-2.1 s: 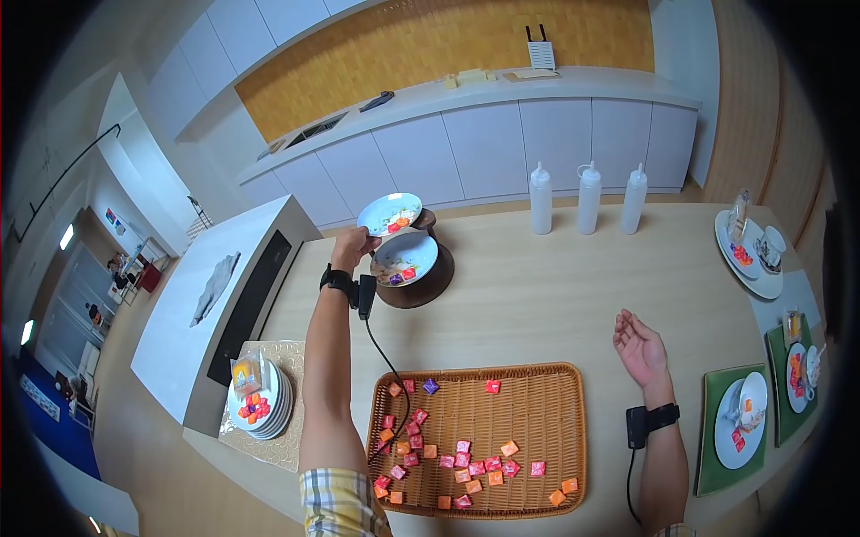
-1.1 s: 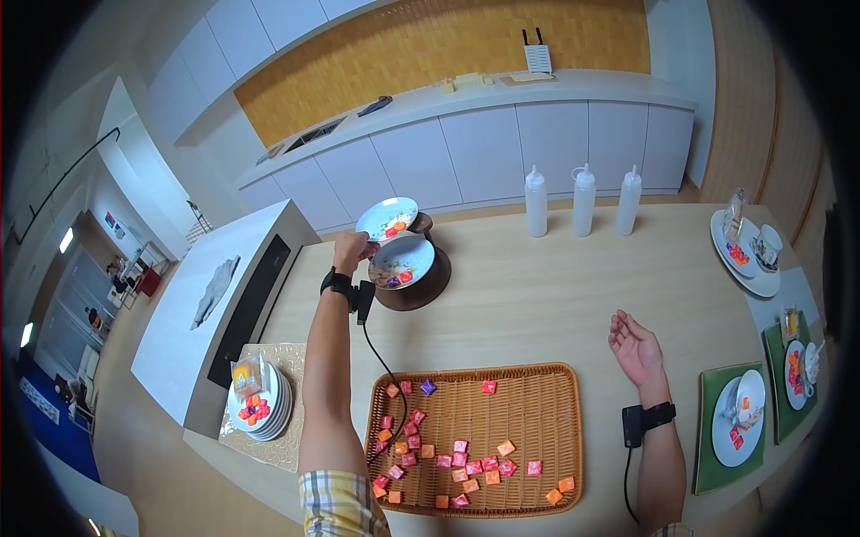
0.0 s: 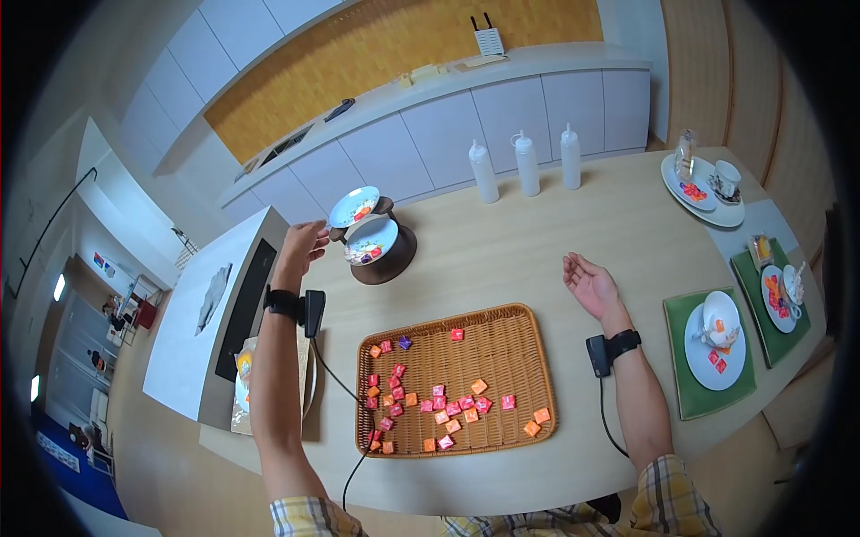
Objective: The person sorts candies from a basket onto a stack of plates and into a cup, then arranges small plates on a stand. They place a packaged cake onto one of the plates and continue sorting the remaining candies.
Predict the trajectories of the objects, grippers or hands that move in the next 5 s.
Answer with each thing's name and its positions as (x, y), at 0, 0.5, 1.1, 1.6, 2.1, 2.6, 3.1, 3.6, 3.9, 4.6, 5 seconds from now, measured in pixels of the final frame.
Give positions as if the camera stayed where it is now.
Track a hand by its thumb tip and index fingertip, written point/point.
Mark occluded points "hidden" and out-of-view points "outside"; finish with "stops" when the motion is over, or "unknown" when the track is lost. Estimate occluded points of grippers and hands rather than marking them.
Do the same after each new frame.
pink wrapped candy: hidden hidden hidden hidden hidden hidden hidden (400, 322) (346, 256) (352, 247) (354, 250)
pink wrapped candy: hidden hidden hidden hidden (480, 403) (440, 303) (382, 236) stops
pink wrapped candy: hidden hidden hidden hidden hidden (439, 304) (370, 229) (373, 224) (371, 226) hidden hidden
left hand: (323, 221)/(325, 226) (440, 276)/(434, 261) (489, 367)/(490, 343) (455, 420)/(459, 394) (460, 412)/(465, 397) (452, 412)/(460, 398) (444, 408)/(451, 399) (396, 325)/(398, 316) (347, 257)/(343, 255) (352, 247)/(350, 246) (350, 245)/(348, 244)
right hand: (581, 258)/(571, 255) (592, 282)/(586, 283) (579, 325)/(573, 320) (500, 422)/(494, 392) (487, 416)/(477, 394) (445, 316)/(439, 297) (385, 244)/(381, 230) (384, 236)/(379, 226) (383, 235)/(376, 226) (385, 233)/(380, 226) (382, 228)/(379, 226)

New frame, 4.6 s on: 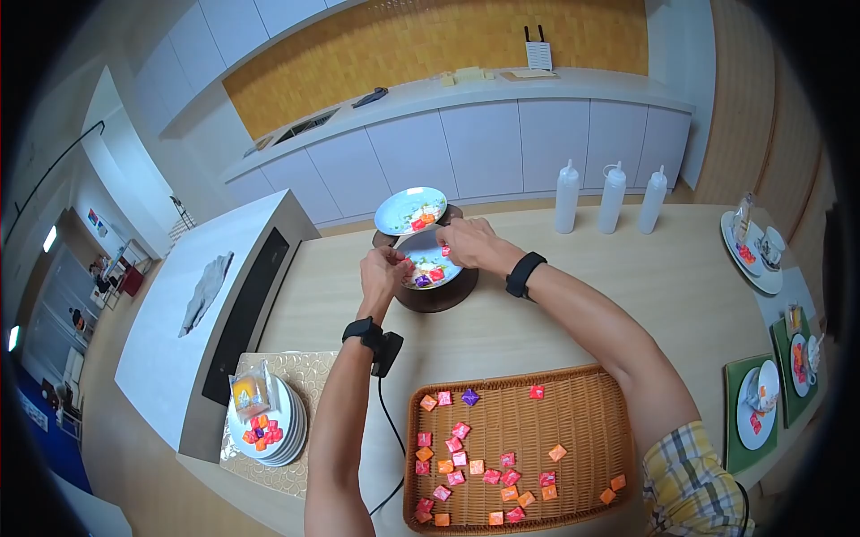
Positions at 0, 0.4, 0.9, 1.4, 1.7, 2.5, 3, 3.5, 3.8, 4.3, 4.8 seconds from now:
pink wrapped candy: (446, 251) (444, 251) (443, 254) (445, 253) (431, 246) hidden hidden (423, 247) stops
left hand: (406, 262)/(402, 261) (405, 261)/(401, 257) (398, 264)/(392, 255) (395, 296)/(392, 291) (427, 348)/(422, 341) (433, 370)/(429, 362) (430, 376)/(427, 368) (423, 351)/(422, 340) (411, 331)/(412, 315) (438, 370)/(435, 352) (499, 475)/(510, 446)
right hand: (456, 253)/(447, 242) (453, 246)/(446, 242) (450, 246)/(446, 242) (449, 243)/(448, 236) (431, 242)/(431, 242) (426, 253)/(428, 254) (426, 254)/(430, 253) (435, 258)/(437, 254) (450, 259)/(453, 261) (487, 281)/(476, 278) (576, 452)/(566, 437)

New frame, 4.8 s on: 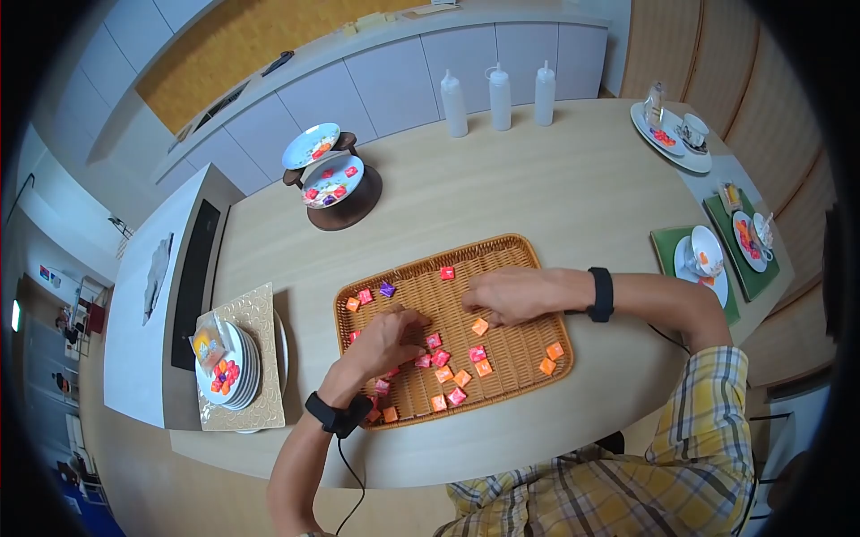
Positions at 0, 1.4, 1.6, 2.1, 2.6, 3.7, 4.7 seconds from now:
orange wrapped candy: (480, 326) (474, 352) (469, 342) (312, 141) hidden (309, 138) hidden
pink wrapped candy: hidden (415, 352) (408, 348) (393, 345) (390, 337) (378, 317) (309, 136)
left hand: (422, 353)/(426, 323) (417, 354)/(419, 338) (411, 354)/(412, 337) (401, 349)/(399, 333) (394, 342)/(395, 325) (384, 320)/(381, 311) (309, 139)/(309, 134)
right hand: (492, 320)/(479, 307) (481, 362)/(477, 344) (474, 354)/(469, 335) (310, 151)/(321, 150) (296, 147)/(301, 140) (310, 134)/(311, 130) (448, 178)/(445, 170)

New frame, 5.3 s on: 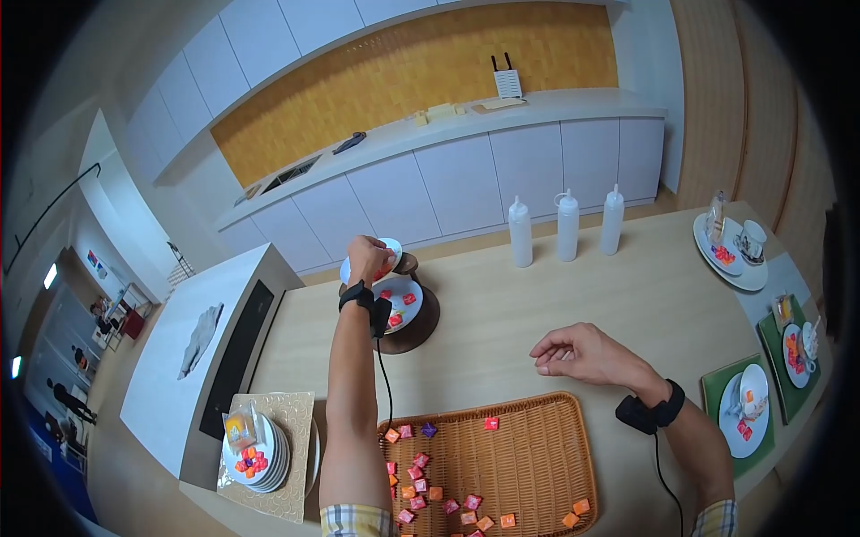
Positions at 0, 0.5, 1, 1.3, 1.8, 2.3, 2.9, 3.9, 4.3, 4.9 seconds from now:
left hand: (388, 252)/(382, 250) (379, 266)/(373, 255) (379, 276)/(373, 269) (370, 283)/(364, 276) (376, 274)/(382, 266) (369, 270)/(365, 273) (450, 256)/(454, 247) (652, 451)/(654, 436) (620, 463)/(625, 447) (606, 470)/(606, 457)
right hand: (545, 367)/(539, 358) (543, 383)/(536, 372) (543, 390)/(537, 377) (543, 393)/(538, 380) (552, 394)/(547, 381) (561, 396)/(553, 381) (647, 416)/(645, 398) (791, 311)/(793, 302) (784, 306)/(790, 301) (774, 310)/(781, 314)

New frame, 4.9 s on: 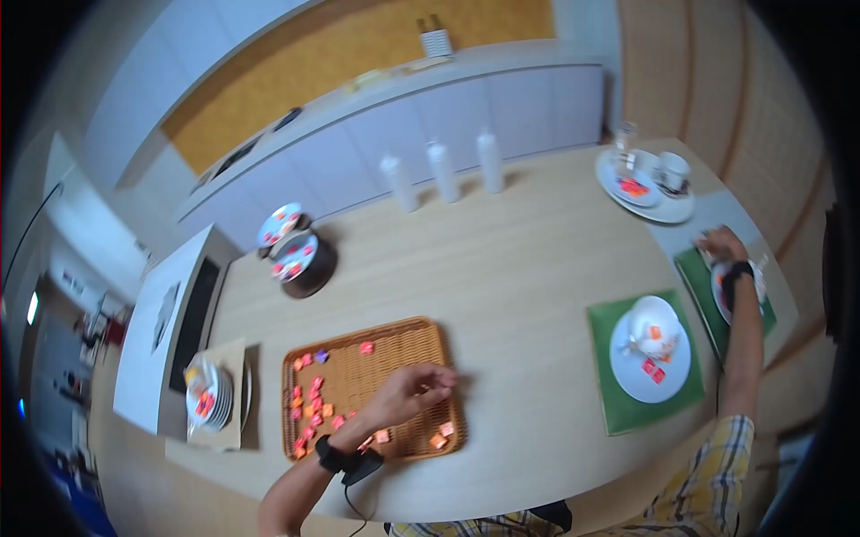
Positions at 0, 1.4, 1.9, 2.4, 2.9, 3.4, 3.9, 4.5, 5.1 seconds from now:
packaged yellow cake: (707, 250) (629, 174) (372, 276) (293, 283) (246, 226) (267, 212) (273, 217) stops
left hand: (445, 389)/(451, 378) (451, 364)/(462, 338) (354, 307)/(374, 292) (274, 297)/(286, 288) (233, 226)/(235, 230) (253, 212)/(255, 219) (260, 215)/(263, 223) (263, 216)/(265, 227) (246, 220)/(243, 223)
right hand: (701, 245)/(711, 250) (634, 210)/(641, 149) (371, 316)/(364, 244) (311, 333)/(303, 262) (437, 353)/(444, 313) (470, 374)/(474, 341) (478, 375)/(481, 346) (476, 374)/(478, 349) (491, 369)/(492, 348)

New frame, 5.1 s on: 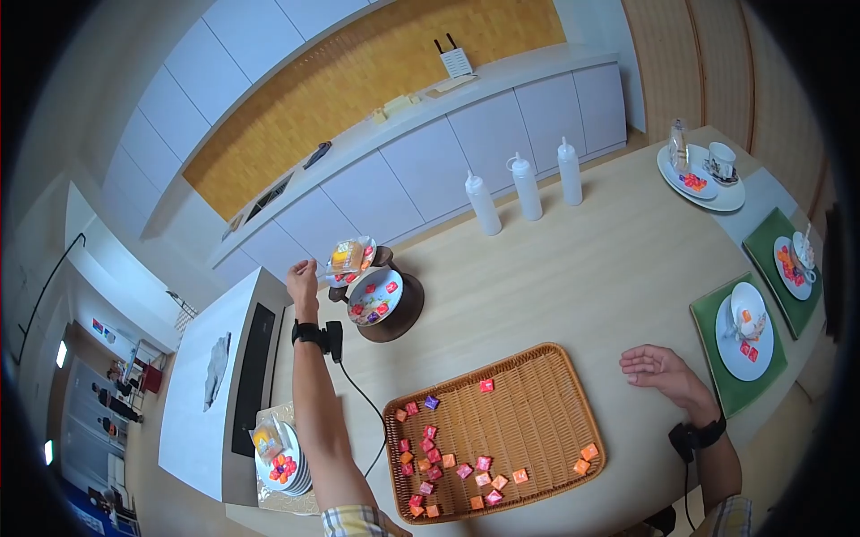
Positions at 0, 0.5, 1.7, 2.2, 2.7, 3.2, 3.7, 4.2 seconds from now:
pale pastry in clear wrapper: (679, 146) (679, 146) (679, 146) (679, 146) (679, 146) (680, 147) (683, 143) (668, 108)
left hand: (313, 259)/(307, 263) (368, 217)/(363, 209) (669, 238)/(657, 226) (694, 174)/(681, 162) (669, 152)/(656, 140) (670, 148)/(663, 145) (669, 143)/(666, 145) (649, 114)/(650, 118)
right hand: (632, 381)/(627, 360) (646, 393)/(639, 373) (781, 335)/(771, 311) (795, 261)/(789, 248) (808, 269)/(804, 254) (809, 284)/(807, 266) (810, 285)/(808, 267) (822, 284)/(814, 262)

